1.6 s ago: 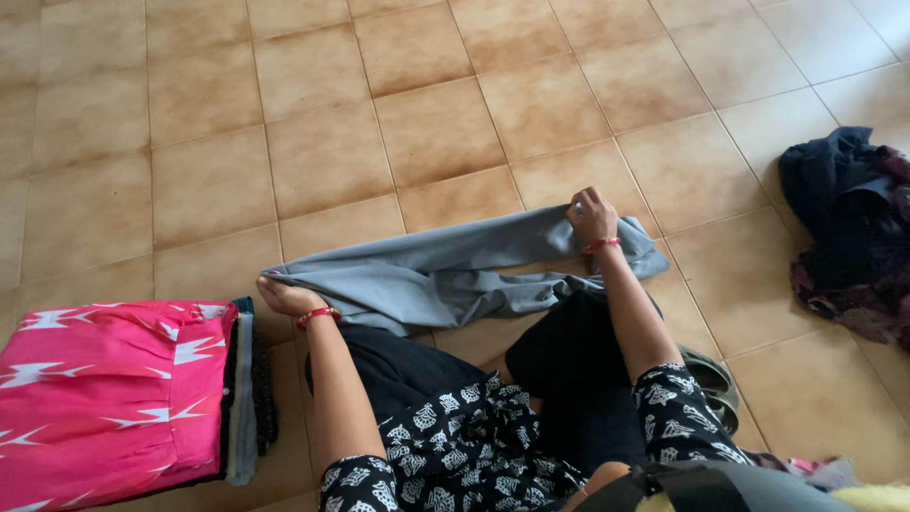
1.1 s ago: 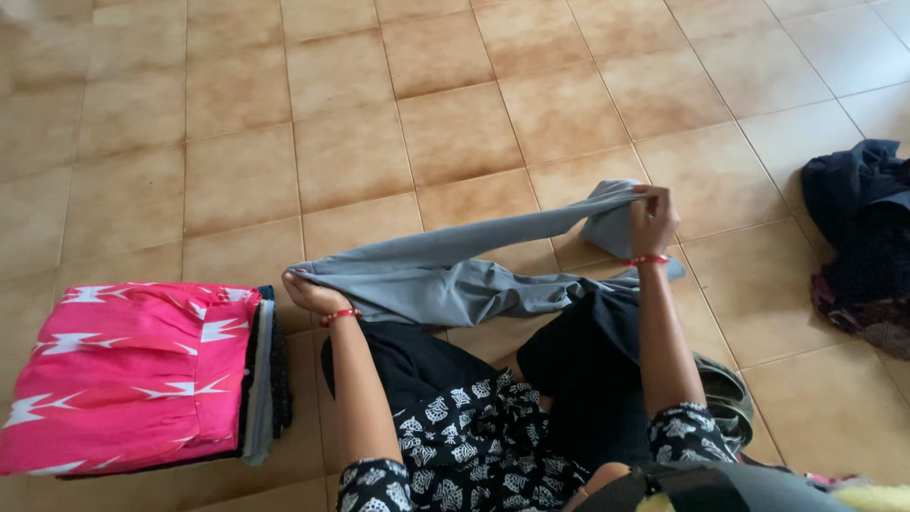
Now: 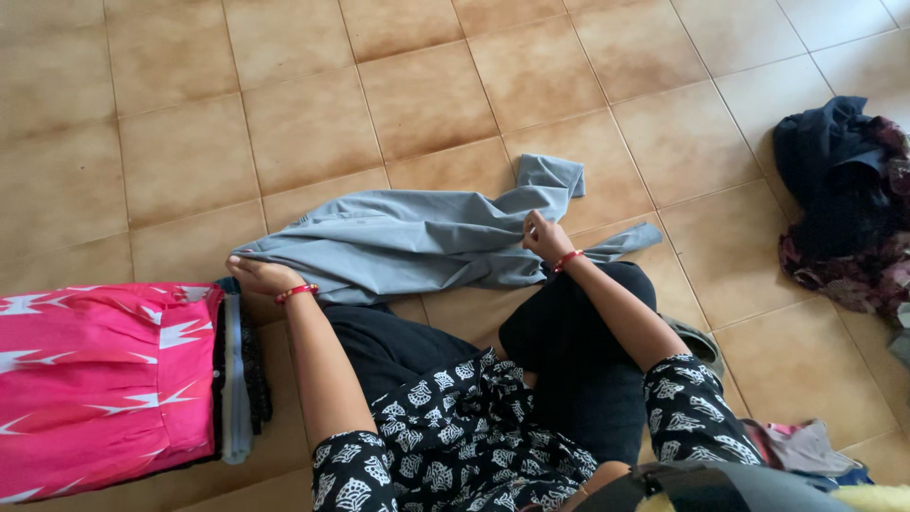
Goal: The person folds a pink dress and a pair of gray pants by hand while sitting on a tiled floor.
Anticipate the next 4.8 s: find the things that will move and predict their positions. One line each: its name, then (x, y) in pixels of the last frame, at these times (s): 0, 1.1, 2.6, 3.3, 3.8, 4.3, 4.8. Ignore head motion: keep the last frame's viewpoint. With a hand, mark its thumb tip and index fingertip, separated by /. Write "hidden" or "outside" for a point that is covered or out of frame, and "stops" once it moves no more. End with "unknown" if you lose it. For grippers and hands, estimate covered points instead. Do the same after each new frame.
gray pants: (434, 239) (449, 255) (450, 214) (436, 224) (426, 214) (431, 209) (433, 204)
left hand: (227, 260)/(245, 254) (246, 266)/(267, 260) (297, 270)/(278, 274) (300, 264)/(283, 262) (450, 259)/(436, 226) (438, 242)/(411, 225) (441, 246)/(408, 222)
right hand: (526, 235)/(527, 230) (631, 205)/(622, 204) (562, 225)/(562, 225) (550, 237)/(545, 240) (606, 209)/(612, 214) (702, 154)/(703, 152) (701, 167)/(702, 164)

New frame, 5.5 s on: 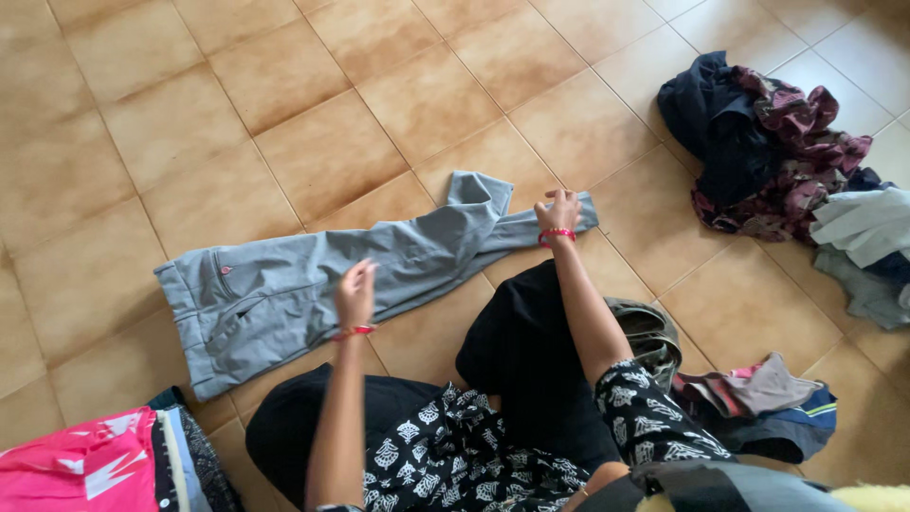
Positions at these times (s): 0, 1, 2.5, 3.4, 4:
gray pants: (341, 270) (355, 263) (350, 269) (353, 262) (362, 257)
left hand: (373, 267)/(373, 262) outside (588, 367)/(581, 354) (428, 270)/(401, 250) (463, 281)/(455, 274)
right hand: (539, 201)/(549, 191) (528, 209)/(534, 200) (551, 194)/(562, 184) (598, 152)/(618, 147) (606, 188)/(613, 192)

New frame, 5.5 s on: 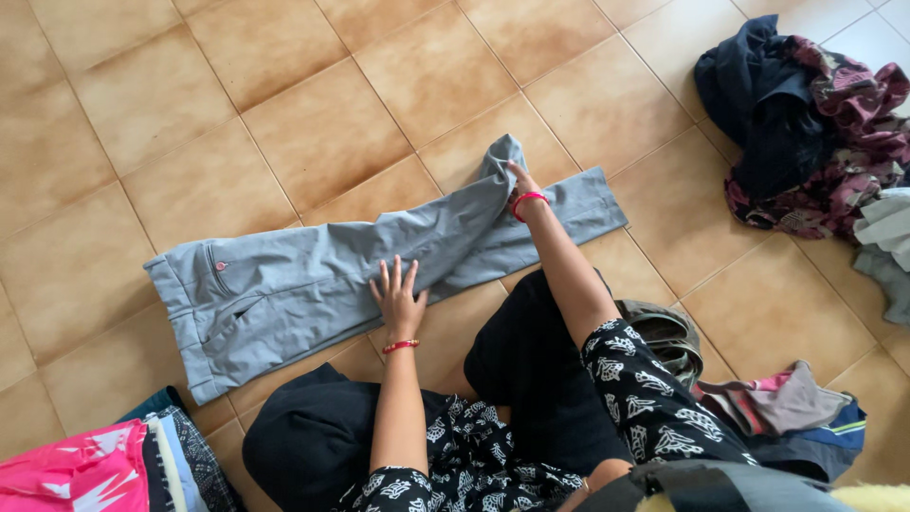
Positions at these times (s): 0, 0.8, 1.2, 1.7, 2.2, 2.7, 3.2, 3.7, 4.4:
left hand: (428, 291)/(413, 260) (409, 279)/(415, 263) (419, 291)/(422, 288) (414, 271)/(406, 258) (410, 231)/(408, 221) (388, 238)/(388, 234) (380, 229)/(380, 229) (413, 260)/(407, 247) (415, 282)/(415, 275)
right hand: (505, 158)/(499, 170) (608, 150)/(606, 151) (625, 201)/(629, 206) (608, 188)/(620, 179) (605, 184)/(612, 185) (636, 163)/(642, 165) (656, 169)/(657, 161) (643, 185)/(649, 191) (628, 173)/(634, 172)

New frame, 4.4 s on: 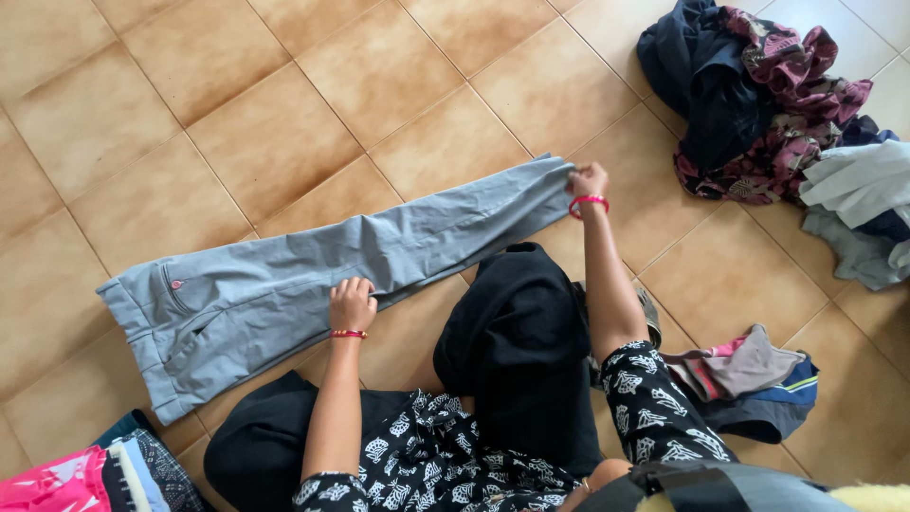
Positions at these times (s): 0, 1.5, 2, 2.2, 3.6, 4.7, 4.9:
gray pants: (316, 282) (319, 291) (312, 290) (314, 289) (363, 274) (374, 291) (374, 293)
left hand: (370, 296)/(370, 289) (384, 275)/(374, 261) (417, 230)/(404, 222) (414, 234)/(403, 232) (396, 283)/(363, 260) (212, 357)/(169, 354) (194, 365)/(170, 360)
right hand: (571, 165)/(577, 164) (566, 168)/(571, 171) (562, 164)/(562, 156) (557, 167)/(565, 144) (536, 193)/(556, 167) (357, 285)/(368, 249) (361, 289)/(371, 253)

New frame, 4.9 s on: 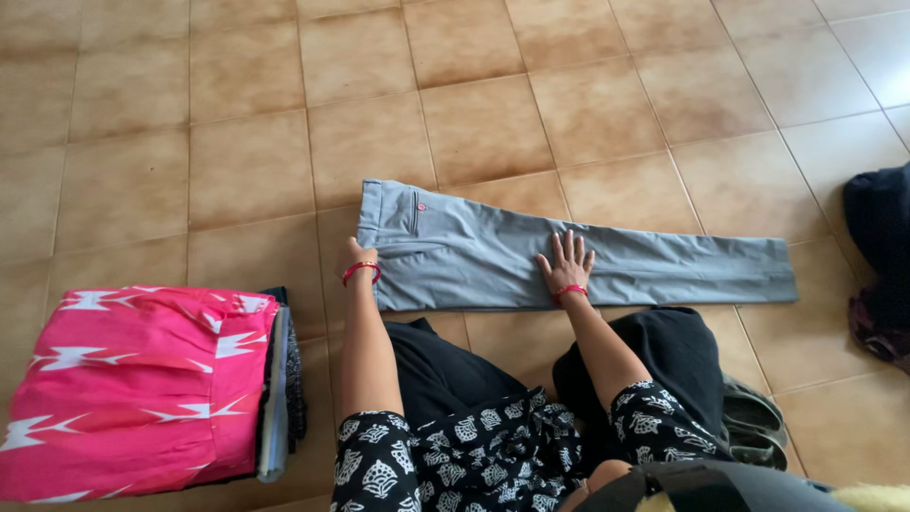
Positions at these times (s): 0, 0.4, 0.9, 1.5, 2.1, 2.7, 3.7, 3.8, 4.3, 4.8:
left hand: (372, 251)/(354, 239) (382, 240)/(362, 233) (386, 220)/(374, 213) (387, 213)/(373, 208) (350, 259)/(342, 261) (357, 272)/(356, 275) (364, 284)/(362, 284) (364, 286)/(361, 285) (368, 289)/(359, 284) (372, 289)/(360, 281)
right hand: (535, 253)/(556, 228) (520, 250)/(526, 230) (418, 262)/(422, 263) (419, 259)/(423, 265) (404, 226)/(405, 224) (406, 251)/(414, 243) (391, 296)/(385, 288) (390, 287)/(389, 280) (396, 296)/(391, 281) (379, 318)/(383, 304)

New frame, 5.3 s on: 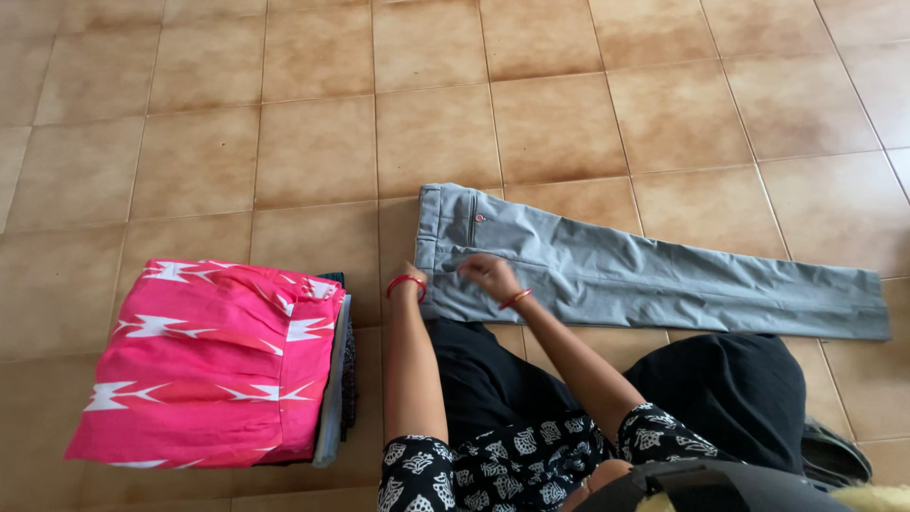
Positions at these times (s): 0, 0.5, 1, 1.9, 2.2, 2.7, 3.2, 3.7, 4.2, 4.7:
left hand: (421, 270)/(412, 258) (449, 211)/(437, 183) (447, 232)/(438, 218) (423, 232)/(429, 221) (432, 241)/(426, 229) (413, 220)/(411, 226) (436, 238)/(431, 239) (430, 238)/(421, 230) (448, 227)/(441, 221) (426, 223)/(419, 230)
right hand: (467, 274)/(464, 269) (510, 229)/(507, 220) (468, 239)/(453, 223) (449, 254)/(451, 251) (453, 254)/(449, 253) (437, 237)/(437, 235) (458, 217)/(461, 216) (495, 233)/(500, 228) (495, 205)/(497, 204) (494, 207)/(494, 206)

